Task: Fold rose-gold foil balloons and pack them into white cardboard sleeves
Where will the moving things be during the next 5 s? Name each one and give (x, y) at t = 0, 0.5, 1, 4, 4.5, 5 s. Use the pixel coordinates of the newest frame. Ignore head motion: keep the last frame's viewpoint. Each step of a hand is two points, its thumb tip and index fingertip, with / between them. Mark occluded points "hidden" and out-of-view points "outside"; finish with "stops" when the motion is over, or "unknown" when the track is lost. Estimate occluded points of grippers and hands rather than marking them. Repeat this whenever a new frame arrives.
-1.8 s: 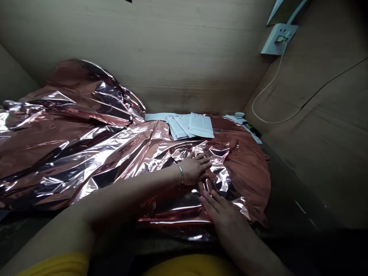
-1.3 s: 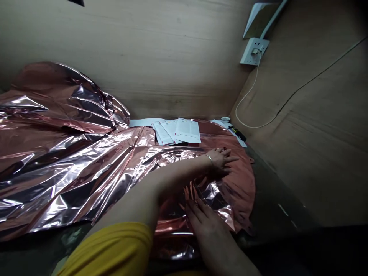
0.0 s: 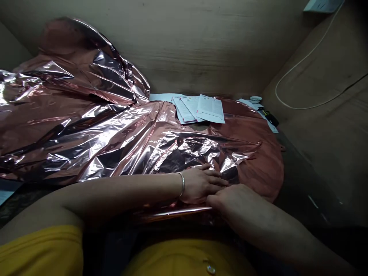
rose-gold foil balloon: (193, 170) (191, 168) (189, 165) (194, 191) (190, 186) (187, 182)
left hand: (212, 202)/(227, 194) (188, 152)/(194, 163) (194, 171)/(204, 177) (154, 217)/(161, 205) (212, 218)/(231, 229) (205, 208)/(223, 207)
right hand: (217, 202)/(209, 213) (218, 183)/(211, 189) (213, 184)/(214, 195) (251, 238)/(225, 220) (245, 234)/(224, 226) (235, 212)/(236, 225)

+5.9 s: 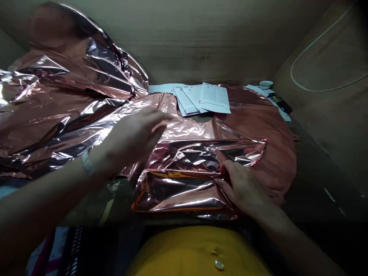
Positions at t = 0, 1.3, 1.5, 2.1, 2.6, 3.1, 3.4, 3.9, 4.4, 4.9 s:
rose-gold foil balloon: (190, 178) (197, 171) (198, 171) (196, 171) (191, 171) (189, 173) (190, 176) (196, 179) (197, 162) (197, 160)
left hand: (175, 135)/(185, 126) (202, 183)/(206, 162) (201, 182)/(207, 162) (203, 184)/(205, 163) (204, 185)/(205, 164) (156, 218)/(164, 171) (151, 213)/(165, 178) (152, 198)/(157, 185) (152, 175)/(153, 172) (190, 168)/(196, 150)
right hand: (219, 177)/(221, 173) (266, 141)/(258, 135) (265, 137)/(262, 138) (265, 132)/(271, 118) (214, 199)/(203, 171) (220, 189)/(202, 171) (229, 185)/(209, 169) (249, 191)/(227, 175) (236, 166)/(234, 165) (230, 160)/(233, 167)

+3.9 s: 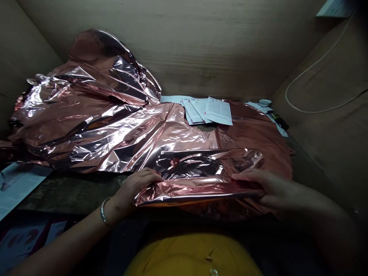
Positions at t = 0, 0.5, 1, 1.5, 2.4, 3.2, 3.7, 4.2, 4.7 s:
rose-gold foil balloon: (200, 180) (201, 166) (201, 164) (201, 165) (187, 165) (197, 181) (198, 160) (198, 157) (197, 161)
left hand: (159, 193)/(164, 183) (161, 173)/(161, 172) (195, 170)/(201, 154) (201, 168)/(203, 153) (171, 184)/(174, 184) (179, 199)/(188, 188) (185, 170)/(183, 168) (194, 173)/(201, 161) (187, 191)/(194, 153)
right hand: (248, 195)/(228, 179) (236, 173)/(234, 172) (231, 167)/(234, 174) (232, 159)/(234, 145) (204, 178)/(197, 159) (210, 194)/(203, 190) (209, 167)/(210, 175) (208, 166)/(208, 171) (205, 182)/(200, 157)

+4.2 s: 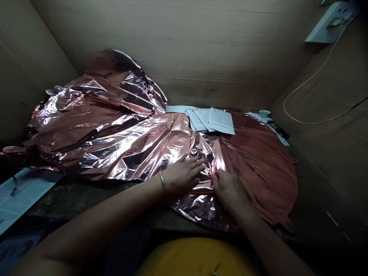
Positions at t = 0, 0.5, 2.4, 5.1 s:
rose-gold foil balloon: (204, 165) (204, 169) (198, 172) hidden
white printed cardboard sleeve: (23, 196) (23, 196) (23, 196) outside
left hand: (201, 181)/(208, 169) (194, 199)/(200, 161) (199, 169)/(189, 168) outside
right hand: (214, 174)/(214, 179) (211, 191)/(205, 165) (207, 175)/(204, 164) unknown

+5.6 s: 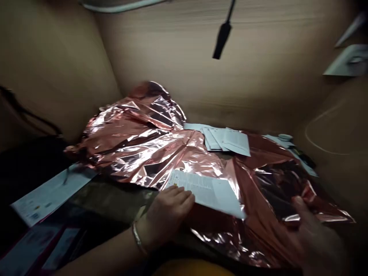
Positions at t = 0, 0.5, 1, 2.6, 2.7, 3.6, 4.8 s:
rose-gold foil balloon: hidden (267, 188) (230, 190) hidden hidden hidden hidden
white printed cardboard sleeve: (202, 193) (218, 190) (206, 190) (222, 196) (218, 195) (215, 191) (210, 190)
left hand: (185, 207)/(189, 207) (212, 217)/(217, 177) (212, 220)/(216, 175) (215, 225)/(232, 181) (212, 223)/(230, 180) (203, 209)/(212, 199) (200, 210)/(206, 201)

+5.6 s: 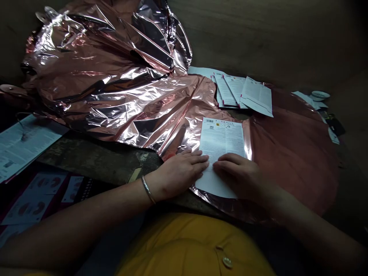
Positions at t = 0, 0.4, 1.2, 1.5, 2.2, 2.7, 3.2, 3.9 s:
white printed cardboard sleeve: (221, 155) (223, 154) (225, 158) (224, 153) (223, 149) (241, 150) (258, 155) (259, 156)
left hand: (204, 174)/(211, 165) (206, 174)/(211, 165) (209, 186)/(212, 180) (219, 197)/(213, 176) (212, 172)/(206, 162) (243, 179)/(236, 162) (264, 190)/(253, 176) (267, 190)/(259, 175)

